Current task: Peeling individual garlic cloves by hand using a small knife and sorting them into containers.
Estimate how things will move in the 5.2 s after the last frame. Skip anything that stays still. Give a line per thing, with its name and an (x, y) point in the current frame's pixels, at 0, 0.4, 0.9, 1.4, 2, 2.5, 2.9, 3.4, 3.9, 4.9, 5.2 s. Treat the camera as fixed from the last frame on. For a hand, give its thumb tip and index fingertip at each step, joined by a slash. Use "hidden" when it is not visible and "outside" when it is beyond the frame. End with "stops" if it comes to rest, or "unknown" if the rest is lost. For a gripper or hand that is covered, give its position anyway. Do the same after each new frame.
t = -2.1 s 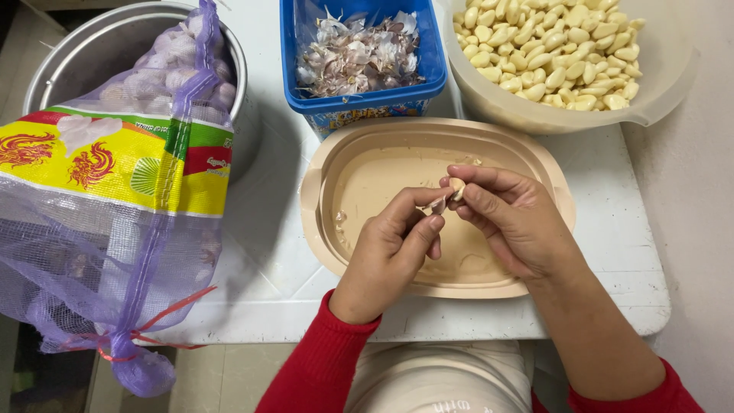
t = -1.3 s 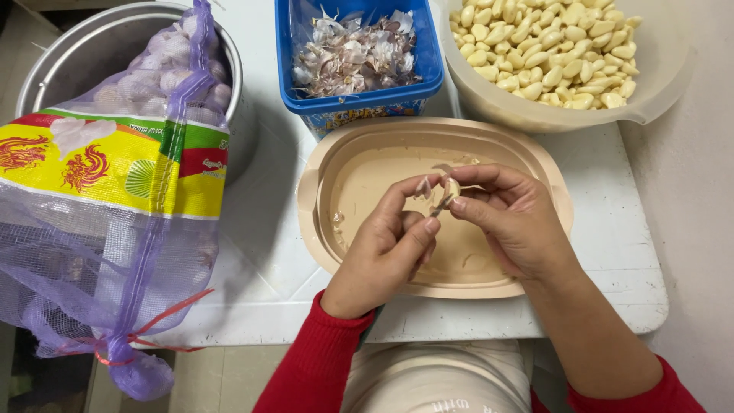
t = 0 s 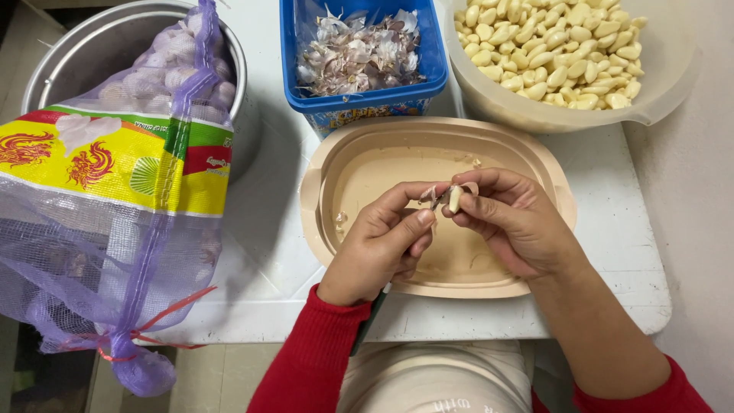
garlic clove: (454, 198) (455, 191) (459, 194) (451, 190) (452, 189) (455, 186) (475, 175) (477, 170) (457, 186) (484, 161) hidden
left hand: (428, 210)/(445, 189) (434, 215)/(446, 180) (432, 211)/(446, 190) (427, 211)/(439, 192) (429, 213)/(440, 194) (437, 222)/(454, 202) (431, 221)/(449, 193) (428, 213)/(436, 185) (435, 215)/(449, 182) (429, 212)/(440, 182) (432, 213)/(440, 179)
right hand: (463, 197)/(456, 176) (464, 187)/(459, 173) (450, 202)/(457, 170) (457, 186)/(451, 171) (450, 193)/(447, 169) (466, 181)/(448, 168) (491, 165)/(476, 152) (489, 173)/(479, 147) (461, 189)/(458, 164) (487, 166)/(487, 135) (622, 44)/outside

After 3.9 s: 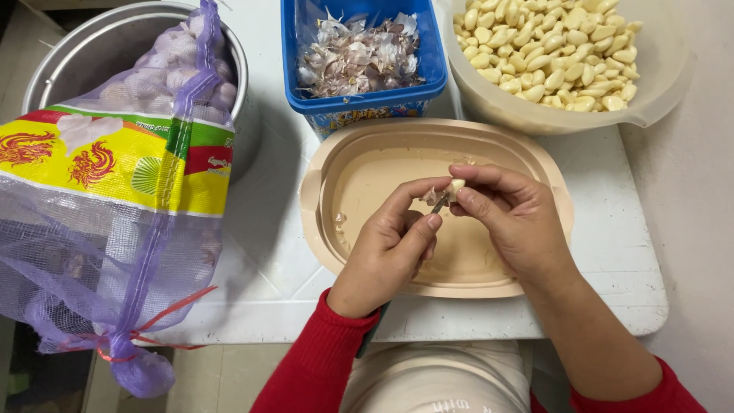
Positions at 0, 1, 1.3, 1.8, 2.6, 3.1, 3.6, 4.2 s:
small dark-handled knife: (438, 205) (433, 200) (434, 199) (388, 308) (436, 206) (438, 204) (439, 203) (435, 210)
garlic clove: (456, 187) (483, 162) hidden hidden hidden hidden hidden hidden
small blemished garlic clove: hidden hidden hidden hidden hidden hidden (571, 40) (452, 191)
left hand: (435, 215)/(448, 183) (429, 212)/(440, 183) (432, 213)/(440, 180) (434, 227)/(443, 233) (431, 218)/(434, 200) (431, 217)/(441, 193) (433, 220)/(443, 193) (431, 225)/(439, 188)
right hand: (461, 190)/(458, 166) (486, 167)/(486, 136) (618, 48)/outside (443, 215)/(421, 205) (502, 166)/(476, 154) (587, 44)/(560, 53) (579, 35)/(572, 25) (463, 185)/(458, 173)

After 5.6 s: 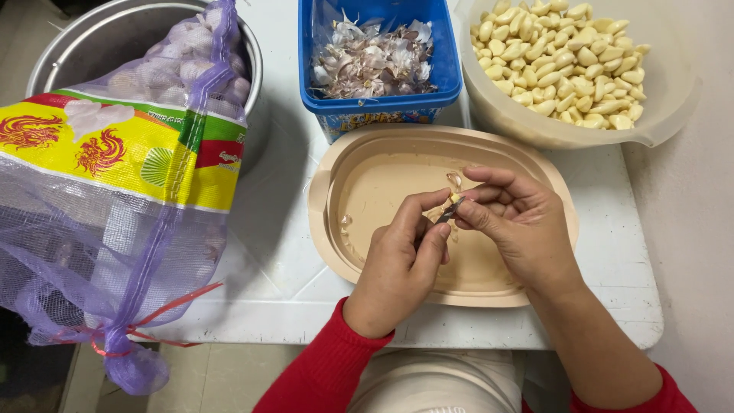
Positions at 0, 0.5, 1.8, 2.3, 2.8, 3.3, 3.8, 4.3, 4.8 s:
right hand: (460, 205)/(470, 170) (458, 213)/(478, 164) (457, 214)/(482, 162) (451, 220)/(465, 174) (456, 213)/(469, 171) (457, 213)/(465, 173) (463, 211)/(468, 166) (475, 196)/(468, 164) (464, 208)/(464, 171)

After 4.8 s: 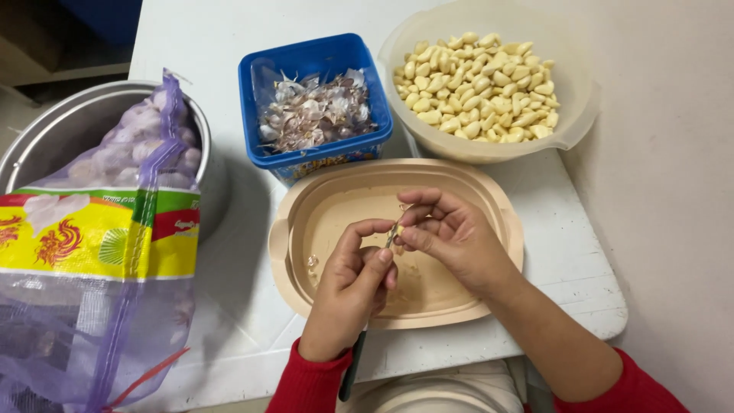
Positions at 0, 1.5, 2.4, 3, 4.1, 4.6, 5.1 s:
peeled garlic clove: hidden hidden (421, 203) (408, 215) (402, 224) stops
right hand: (403, 235)/(400, 200) (470, 71)/(454, 73) (431, 206)/(415, 192) (414, 217)/(407, 201) (398, 233)/(396, 218) (392, 241)/(395, 224) (400, 229)/(394, 217)

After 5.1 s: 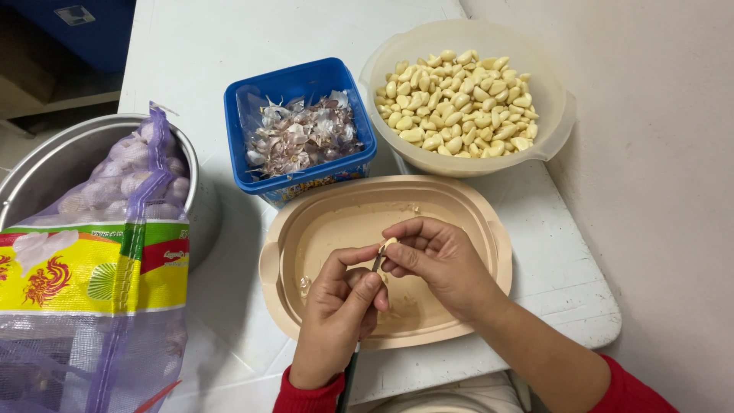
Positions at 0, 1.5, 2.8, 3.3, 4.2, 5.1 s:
left hand: (375, 276)/(380, 253) (371, 274)/(379, 246) (363, 269)/(368, 245) (368, 271)/(375, 236) (371, 268)/(376, 243) (373, 271)/(378, 245)
right hand: (388, 250)/(382, 237) (392, 253)/(393, 240) (403, 257)/(396, 236) (460, 104)/(451, 91) (485, 81)/(479, 60) (518, 56)/(496, 43)

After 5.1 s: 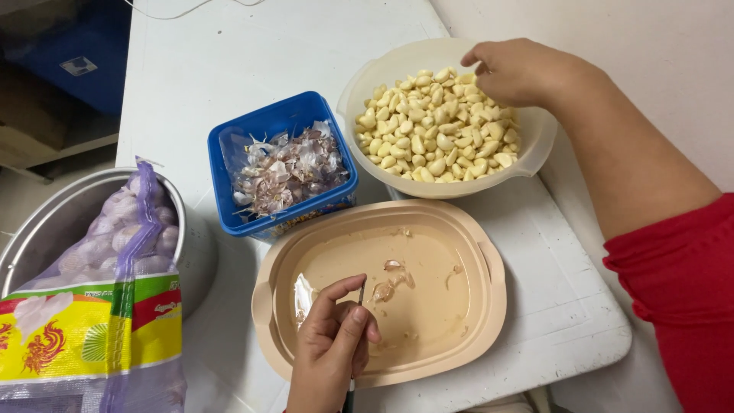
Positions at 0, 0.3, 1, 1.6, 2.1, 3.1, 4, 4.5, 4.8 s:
peeled garlic clove: hidden hidden hidden hidden hidden (402, 139) (364, 276) (363, 283) (364, 275)
left hand: (359, 308)/(365, 280) (360, 311)/(366, 280) (362, 312)/(367, 281) (363, 312)/(367, 279) (363, 311)/(368, 280) (356, 312)/(365, 283) (349, 314)/(351, 277) (343, 310)/(349, 284) (350, 315)/(350, 280)
right hand: (487, 78)/(465, 64) (492, 111)/(462, 92) (447, 110)/(428, 112) (444, 120)/(420, 117) (429, 124)/(418, 122) (408, 142)/(400, 134) (367, 284)/(363, 263) (365, 290)/(363, 270) (366, 281)/(364, 261)

